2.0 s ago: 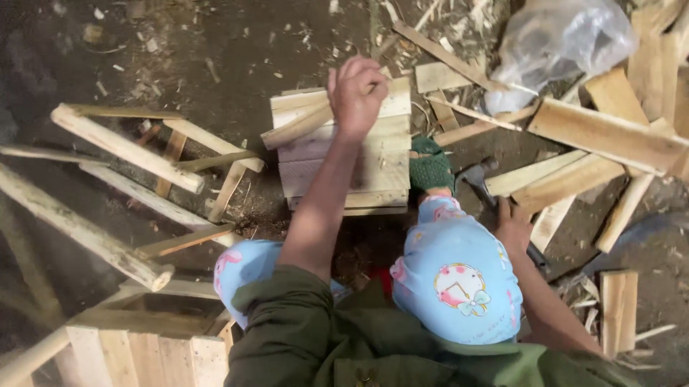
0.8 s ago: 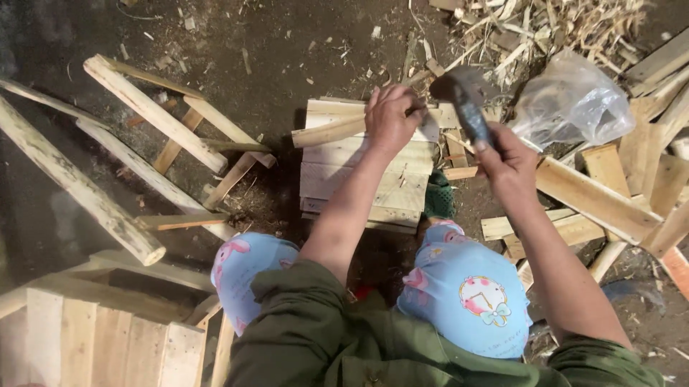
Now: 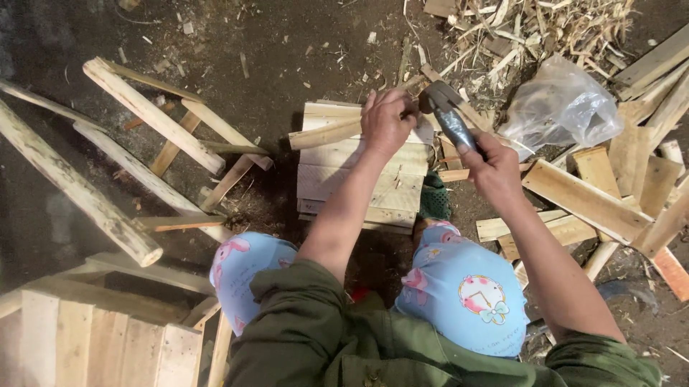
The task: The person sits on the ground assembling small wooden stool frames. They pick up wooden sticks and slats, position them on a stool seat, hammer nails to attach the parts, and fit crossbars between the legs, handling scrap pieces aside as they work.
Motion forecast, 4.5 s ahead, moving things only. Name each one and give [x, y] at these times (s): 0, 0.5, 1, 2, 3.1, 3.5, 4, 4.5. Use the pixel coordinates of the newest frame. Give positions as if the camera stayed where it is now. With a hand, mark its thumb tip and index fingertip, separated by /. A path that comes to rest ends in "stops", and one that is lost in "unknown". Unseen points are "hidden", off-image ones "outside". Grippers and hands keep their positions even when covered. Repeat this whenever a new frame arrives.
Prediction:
claw hammer with dark handle: [460, 133] [474, 128] [463, 127] [497, 158] [467, 126] [468, 125] [473, 134] [483, 131]
left hand: [415, 119]/[413, 113] [407, 119]/[404, 104] [410, 121]/[401, 113] [408, 124]/[407, 103] [405, 119]/[401, 105] [409, 116]/[395, 117] [407, 119]/[404, 105] [408, 118]/[401, 101]
right hand: [466, 145]/[464, 134] [474, 140]/[473, 126] [467, 139]/[465, 129] [496, 166]/[494, 153] [467, 138]/[467, 122] [469, 134]/[466, 117] [473, 143]/[469, 128] [480, 140]/[476, 125]

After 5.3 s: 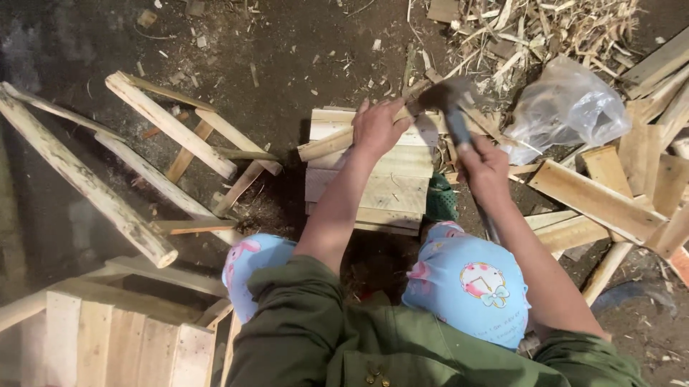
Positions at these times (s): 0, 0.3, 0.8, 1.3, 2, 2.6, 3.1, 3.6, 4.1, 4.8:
claw hammer with dark handle: [462, 137] [464, 133] [455, 134] [516, 246] hidden hidden hidden hidden hidden hidden
narrow wooden slat: [356, 134] [356, 137] [357, 133] [363, 119] [309, 213] [224, 202] [271, 173] [290, 172] [209, 158] [335, 149]
left hand: [408, 122]/[401, 107] [405, 122]/[399, 110] [410, 120]/[396, 119] [410, 109]/[409, 81] [275, 160]/[295, 117] [118, 178]/[129, 149] [176, 174]/[155, 148] [197, 179]/[203, 171] [129, 197]/[154, 193] [278, 126]/[275, 134]
right hand: [465, 146]/[460, 138] [464, 144]/[461, 135] [457, 141]/[453, 135] [503, 253]/[517, 250] [546, 214]/[556, 196] [332, 242]/[318, 241] [353, 182]/[342, 182] [371, 175]/[355, 165] [415, 201]/[412, 177] [545, 317]/[578, 277]

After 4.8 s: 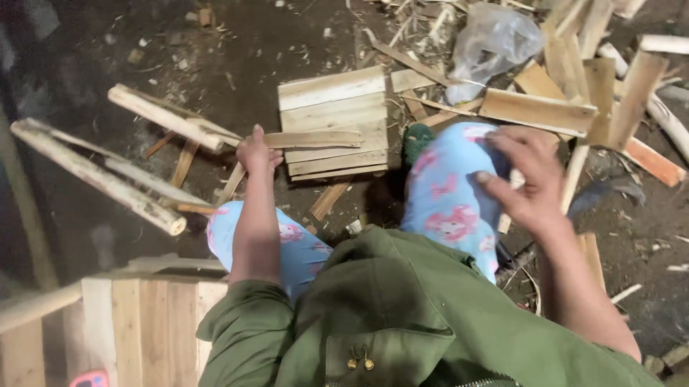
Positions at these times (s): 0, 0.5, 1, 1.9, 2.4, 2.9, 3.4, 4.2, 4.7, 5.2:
claw hammer with dark handle: hidden [483, 184] [501, 223] hidden hidden hidden hidden hidden hidden hidden
narrow wooden slat: [307, 140] [323, 136] [335, 142] [335, 142] [335, 142] [339, 134] [322, 105] [297, 131] [221, 131] [184, 157]
left hand: [254, 126]/[253, 137] [286, 133]/[264, 139] [276, 166]/[255, 157] [263, 157]/[250, 143] [129, 198]/[116, 190] [133, 205]/[113, 213] [227, 162]/[226, 153] [237, 147]/[246, 149] [160, 182]/[170, 172] [133, 208]/[137, 209]
right hand: [476, 181]/[488, 139] [466, 190]/[462, 168] [481, 176]/[473, 182] [477, 151]/[468, 162] [351, 131]/[344, 100] [374, 150]/[372, 121] [366, 128]/[368, 119] [342, 128]/[335, 107] [265, 84]/[257, 84] [209, 111]/[210, 108]

